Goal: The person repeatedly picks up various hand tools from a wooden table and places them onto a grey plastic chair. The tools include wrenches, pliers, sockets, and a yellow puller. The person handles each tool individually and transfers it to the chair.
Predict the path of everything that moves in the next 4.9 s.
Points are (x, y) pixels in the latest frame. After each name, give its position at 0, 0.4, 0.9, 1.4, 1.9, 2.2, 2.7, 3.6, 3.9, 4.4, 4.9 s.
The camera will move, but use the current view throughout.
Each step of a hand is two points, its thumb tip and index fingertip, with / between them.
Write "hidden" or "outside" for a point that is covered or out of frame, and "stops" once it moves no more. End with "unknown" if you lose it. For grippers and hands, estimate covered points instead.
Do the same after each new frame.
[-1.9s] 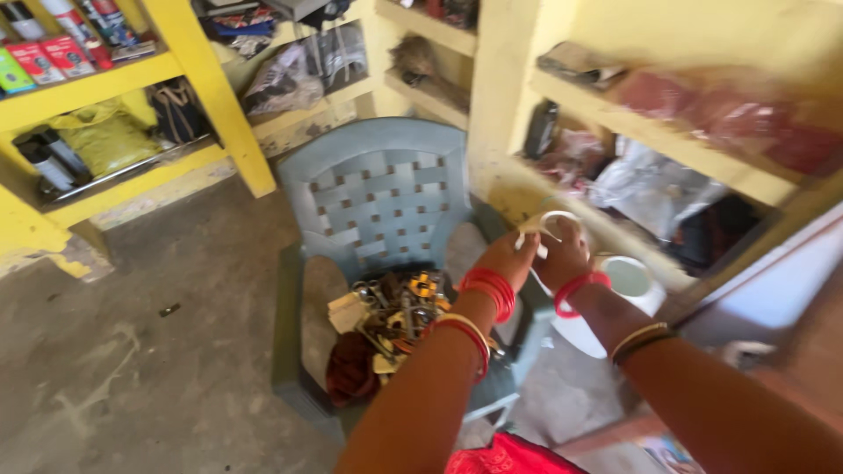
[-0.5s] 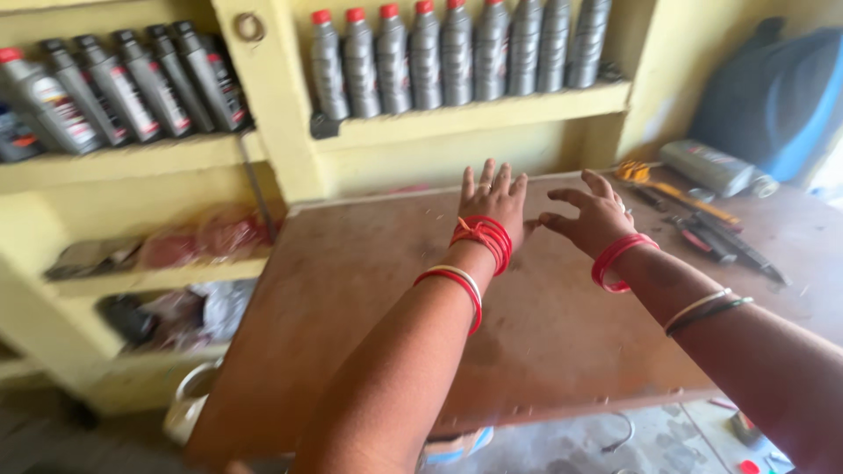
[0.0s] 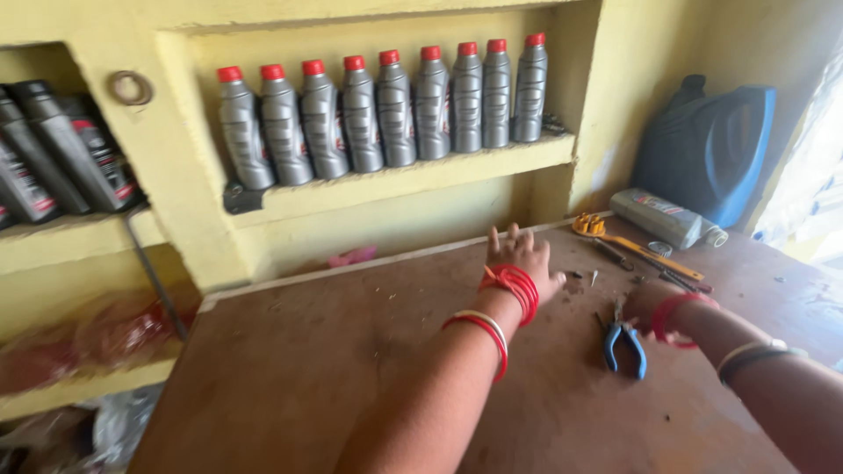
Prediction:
blue-handled pliers: (623, 342) (623, 342) (594, 302) (575, 282) (533, 287) (480, 303) (223, 406) outside outside hidden hidden
left hand: (562, 278)/(541, 242) (589, 324)/(570, 308) (586, 284)/(586, 305) (574, 270)/(579, 277) (509, 249)/(527, 265) (440, 259)/(452, 272) (199, 331)/(237, 347) outside outside outside outside
right hand: (619, 318)/(625, 320) (619, 343)/(627, 342) (590, 299)/(594, 297) (594, 268)/(583, 264) (529, 275)/(521, 274) (470, 294)/(456, 280) (227, 445)/(215, 377) outside outside outside outside

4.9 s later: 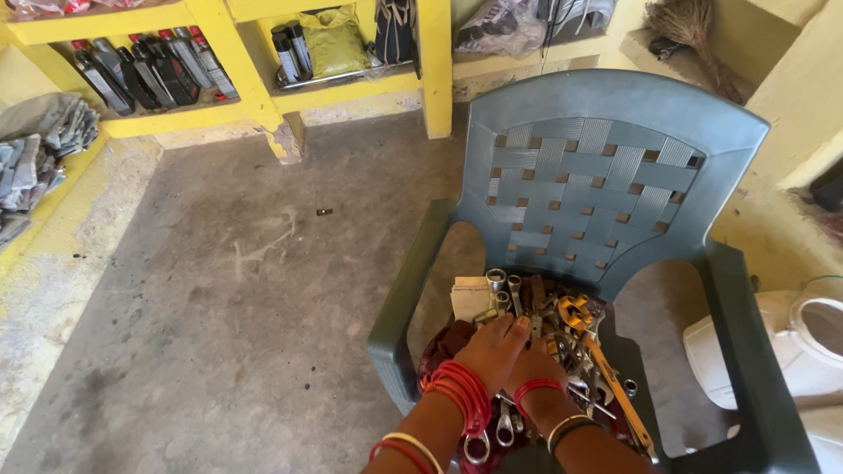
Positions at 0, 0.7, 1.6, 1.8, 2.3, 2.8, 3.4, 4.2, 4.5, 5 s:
left hand: (525, 318)/(509, 316) (826, 351)/(796, 307) unknown
right hand: (502, 366)/(526, 335) (745, 366)/(753, 331) unknown

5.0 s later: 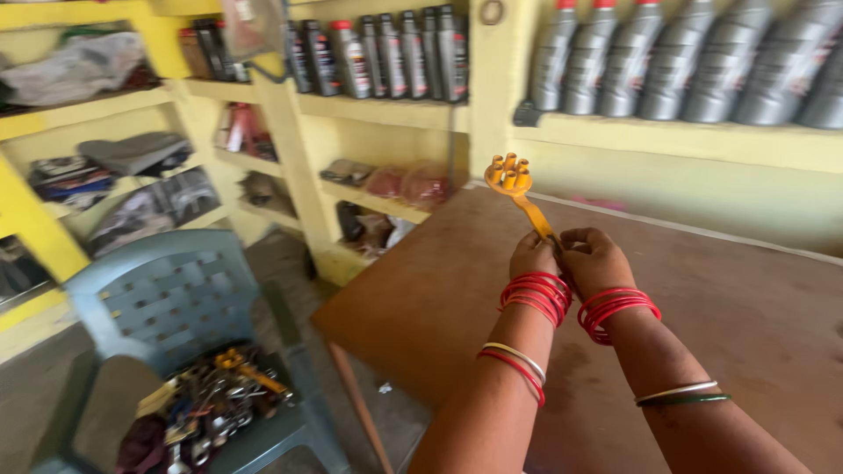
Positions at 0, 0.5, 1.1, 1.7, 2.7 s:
yellow long-handled puller: (529, 209) (301, 200) (229, 282) (231, 342) (215, 341)
left hand: (547, 239)/(556, 232) (375, 227)/(382, 222) (286, 303)/(292, 309) (221, 348)/(220, 340) (214, 361)/(214, 357)
right hand: (563, 249)/(564, 235) (350, 241)/(368, 229) (271, 320)/(279, 324) (283, 381)/(290, 379) (266, 385)/(271, 374)

